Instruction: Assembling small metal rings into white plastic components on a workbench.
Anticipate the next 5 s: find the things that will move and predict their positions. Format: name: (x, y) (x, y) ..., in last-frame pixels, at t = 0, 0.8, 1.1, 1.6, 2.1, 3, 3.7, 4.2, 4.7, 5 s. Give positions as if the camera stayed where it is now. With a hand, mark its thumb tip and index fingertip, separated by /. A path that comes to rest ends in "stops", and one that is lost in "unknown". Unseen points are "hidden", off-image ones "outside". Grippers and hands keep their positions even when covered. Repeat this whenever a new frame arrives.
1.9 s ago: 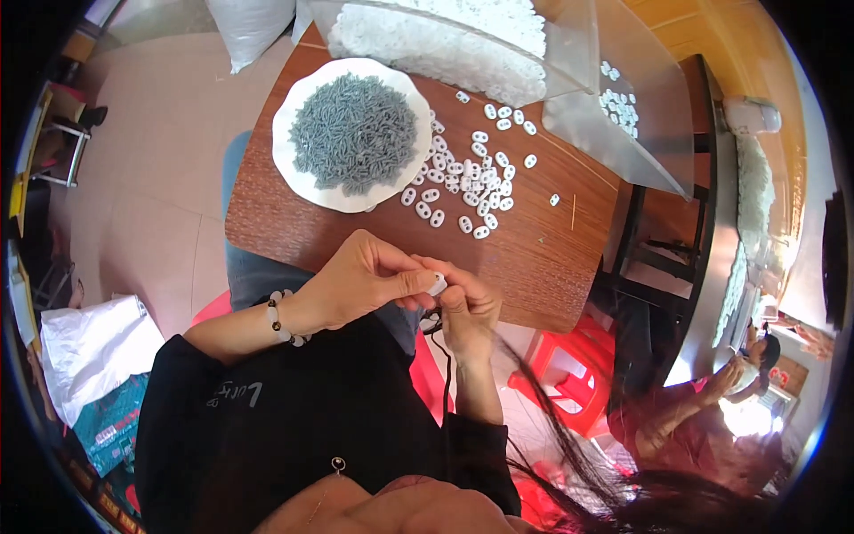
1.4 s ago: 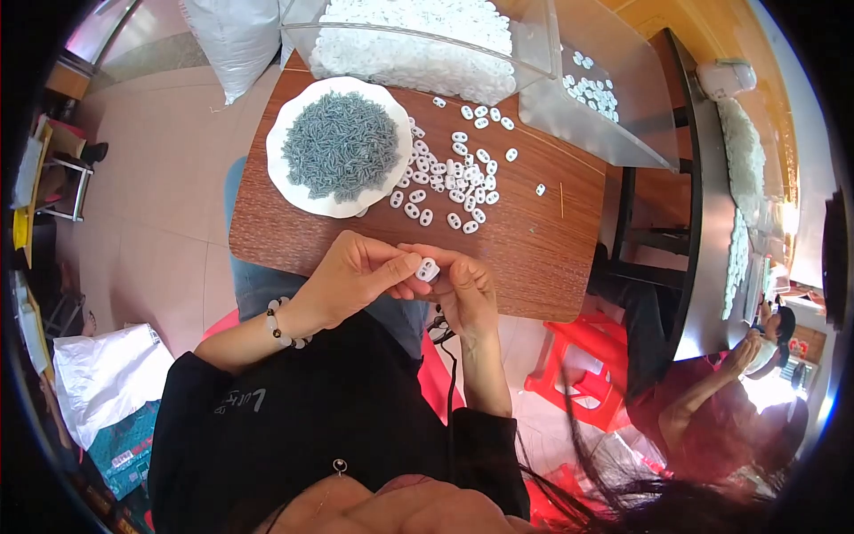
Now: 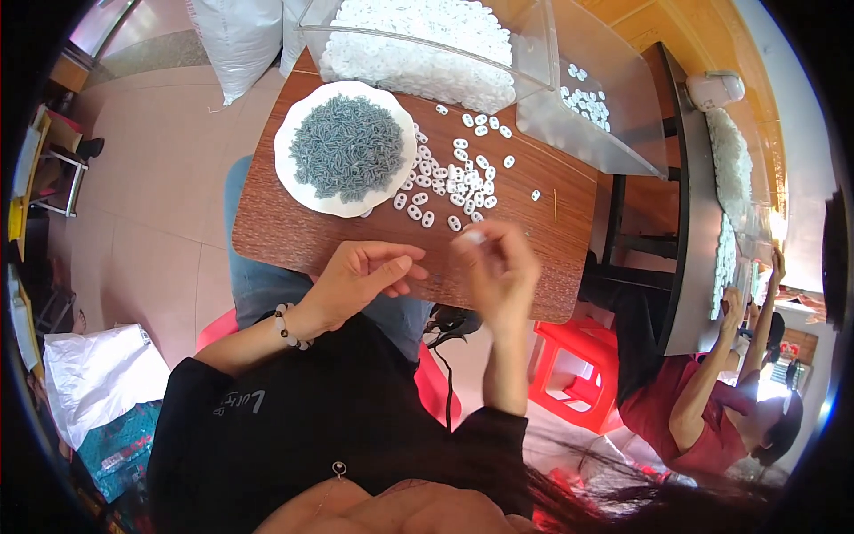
small white plastic insert: hidden hidden hidden (436, 182) (435, 197) (432, 225) hidden hidden hidden hidden
small gray metal spring: hidden hidden hidden hidden hidden (346, 155) (363, 175) (364, 178) (362, 178) hidden
left hand: (408, 259)/(423, 260) (371, 243)/(377, 257) (373, 249)/(380, 261) (320, 181)/(317, 166) (330, 165)/(323, 165) (336, 156)/(345, 149) (354, 183)/(363, 158) (354, 183)/(361, 162) (351, 183)/(355, 174) (351, 173)/(345, 179)
right hand: (466, 241)/(474, 237) (466, 184)/(468, 178) (440, 190)/(444, 179) (444, 190)/(449, 186) (464, 212)/(469, 212) (442, 222)/(443, 220) (372, 189)/(362, 188) (370, 184)/(364, 185) (363, 189)/(365, 186) (363, 187)/(366, 181)

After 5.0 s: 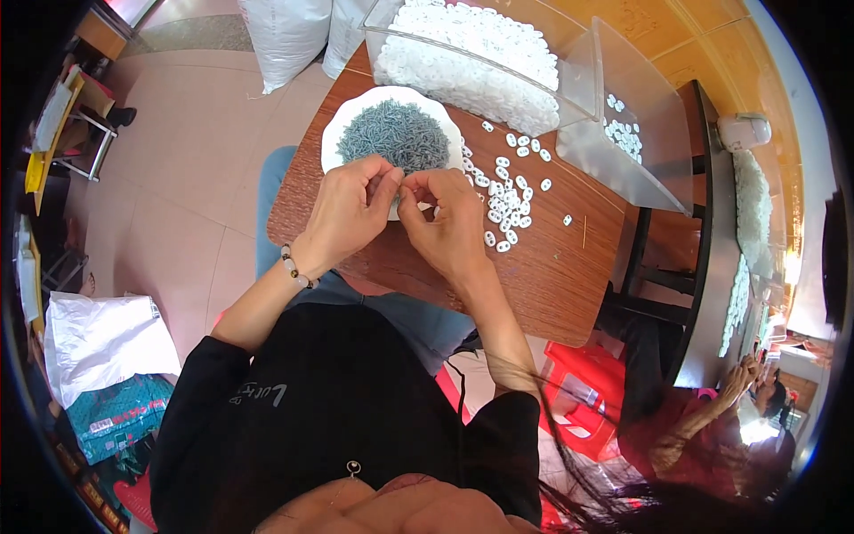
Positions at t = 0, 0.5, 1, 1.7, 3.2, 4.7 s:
left hand: (399, 177)/(392, 182) (402, 161)/(403, 176) (375, 148)/(379, 165) (411, 231)/(410, 247) (445, 244)/(452, 256) (453, 261)/(455, 268)
right hand: (409, 192)/(413, 186) (409, 181)/(415, 175) (411, 172)/(413, 164) (477, 234)/(479, 236) (474, 259)/(474, 252) (468, 274)/(468, 268)

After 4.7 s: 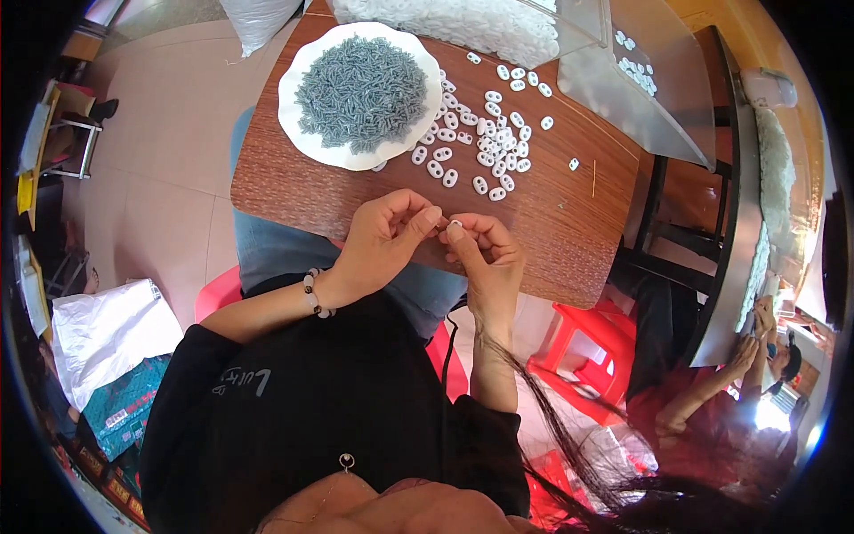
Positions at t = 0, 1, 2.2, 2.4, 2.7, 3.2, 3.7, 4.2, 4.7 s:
small white plastic insert: (455, 224) (455, 230) (442, 230) (442, 229) (441, 227) (438, 226) (435, 227) (441, 219) (483, 236)
small gray metal spring: (443, 218) hidden (435, 223) (434, 223) (432, 221) (433, 222) (433, 217) (434, 213) (477, 228)
left hand: (435, 214)/(440, 223) (424, 204)/(427, 215) (433, 210)/(432, 221) (433, 210)/(431, 223) (429, 207)/(427, 220) (433, 210)/(429, 221) (432, 212)/(430, 223) (421, 196)/(430, 217) (452, 184)/(459, 163)
right hand: (456, 228)/(456, 221) (452, 235)/(448, 221) (446, 236)/(444, 224) (448, 234)/(446, 223) (446, 233)/(443, 224) (443, 231)/(442, 222) (439, 230)/(437, 220) (446, 226)/(442, 216) (484, 242)/(485, 231)

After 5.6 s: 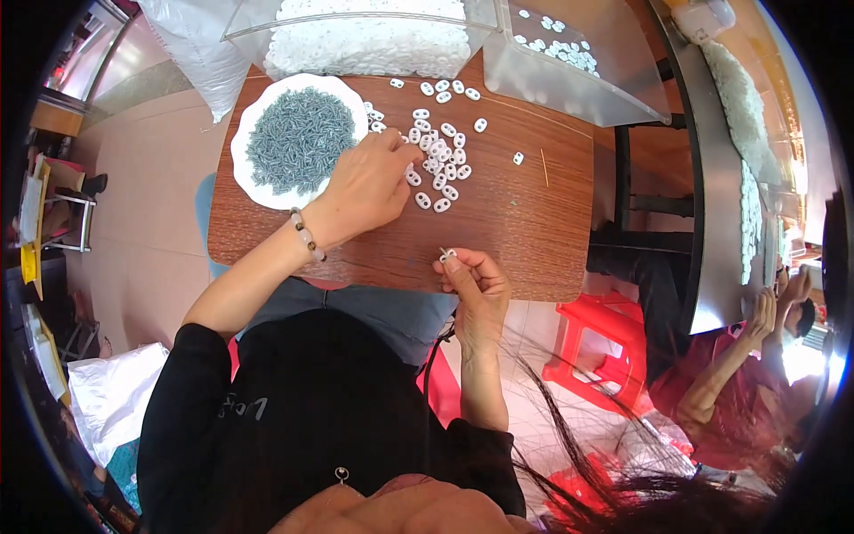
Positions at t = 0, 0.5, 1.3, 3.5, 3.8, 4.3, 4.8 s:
small white plastic insert: (448, 255) (448, 258) (428, 248) (404, 264) (406, 266) (408, 301) (404, 322)
white oval two-hole plastic shell: (423, 200) (420, 220) (415, 254) (398, 260) (399, 263) (402, 298) (400, 320)
small gray metal spring: (443, 250) (443, 253) (422, 245) hidden hidden hidden hidden
left hand: (407, 175)/(413, 164) (423, 205)/(419, 197) (404, 253)/(414, 248) (384, 257)/(397, 253) (387, 262)/(398, 258) (397, 298)/(403, 300) (395, 315)/(399, 324)
right hand: (452, 261)/(452, 253) (453, 263)/(450, 254) (440, 249)/(431, 245) (412, 268)/(412, 262) (414, 271)/(413, 264) (405, 308)/(398, 257) (396, 337)/(388, 292)

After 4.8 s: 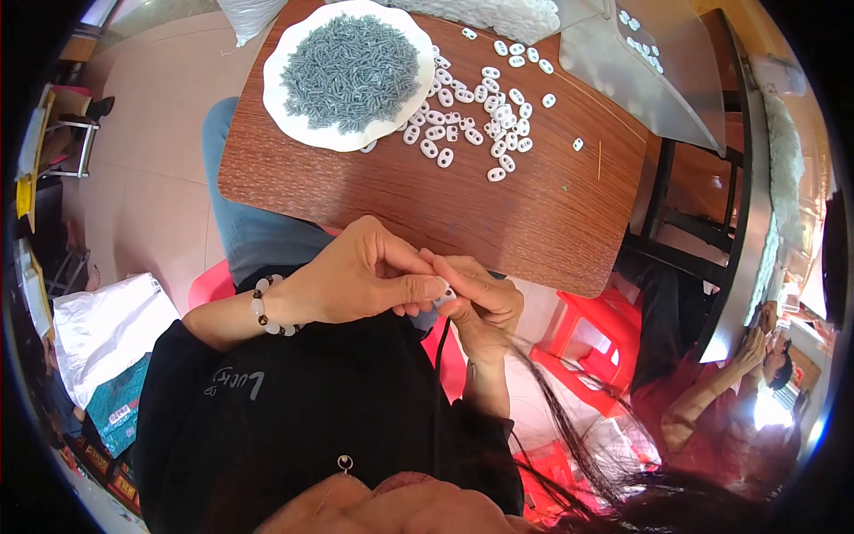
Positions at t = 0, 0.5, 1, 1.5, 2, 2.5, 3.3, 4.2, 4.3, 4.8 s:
small white plastic insert: (448, 298) (455, 274) (460, 253) (465, 234) (473, 228) (530, 176) hidden hidden hidden hidden
white oval two-hole plastic shell: (444, 295) (445, 299) (454, 264) (461, 232) (468, 226) (527, 175) hidden hidden hidden hidden
small white plastic insert: (578, 144) (578, 144) (578, 144) (578, 144) (578, 144) (578, 144) (578, 144) (576, 140) (576, 140) (568, 161)
left hand: (440, 289)/(440, 298) (437, 299)/(443, 305) (443, 296)/(446, 306) (462, 221)/(464, 244) (460, 205)/(470, 231) (452, 194)/(473, 200) (400, 201)/(418, 205) (333, 105)/(334, 88) (337, 96)/(337, 80) (342, 74)/(336, 72)
right hand: (437, 313)/(435, 261) (435, 310)/(435, 275) (436, 303)/(435, 278) (490, 240)/(459, 213) (493, 243)/(477, 206) (525, 179)/(536, 171) (602, 141)/(606, 138) (579, 145)/(585, 143) (578, 146)/(583, 144) (564, 160)/(567, 164)

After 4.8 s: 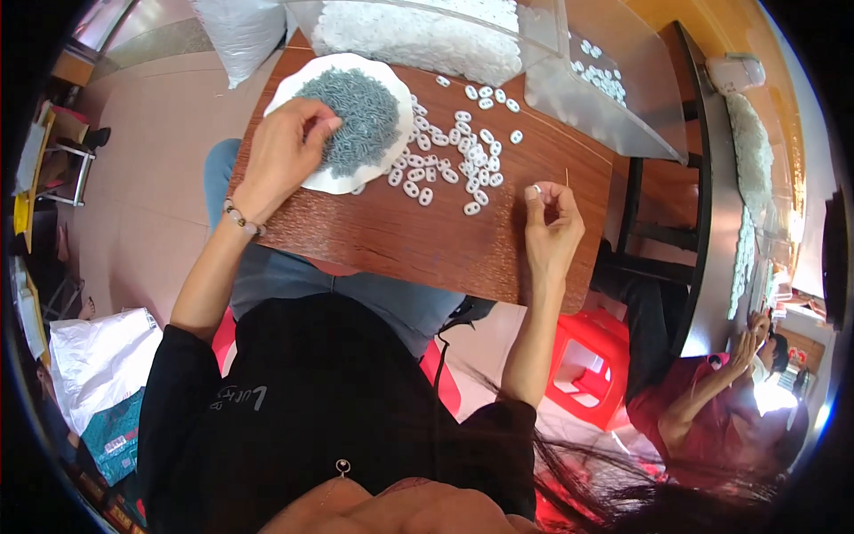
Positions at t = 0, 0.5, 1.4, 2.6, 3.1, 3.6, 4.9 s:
small white plastic insert: (536, 190) (458, 228) (421, 237) (424, 242) (420, 246) (417, 248) (423, 243)
left hand: (333, 123)/(328, 121) (393, 186)/(389, 194) (406, 228)/(400, 233) (410, 233)/(402, 238) (410, 235)/(403, 246) (407, 237)/(402, 240) (409, 225)/(413, 245)
right hand: (533, 189)/(537, 193) (460, 232)/(458, 221) (427, 241)/(428, 229) (430, 244)/(431, 234) (427, 251)/(426, 239) (424, 253)/(425, 243) (430, 248)/(430, 238)

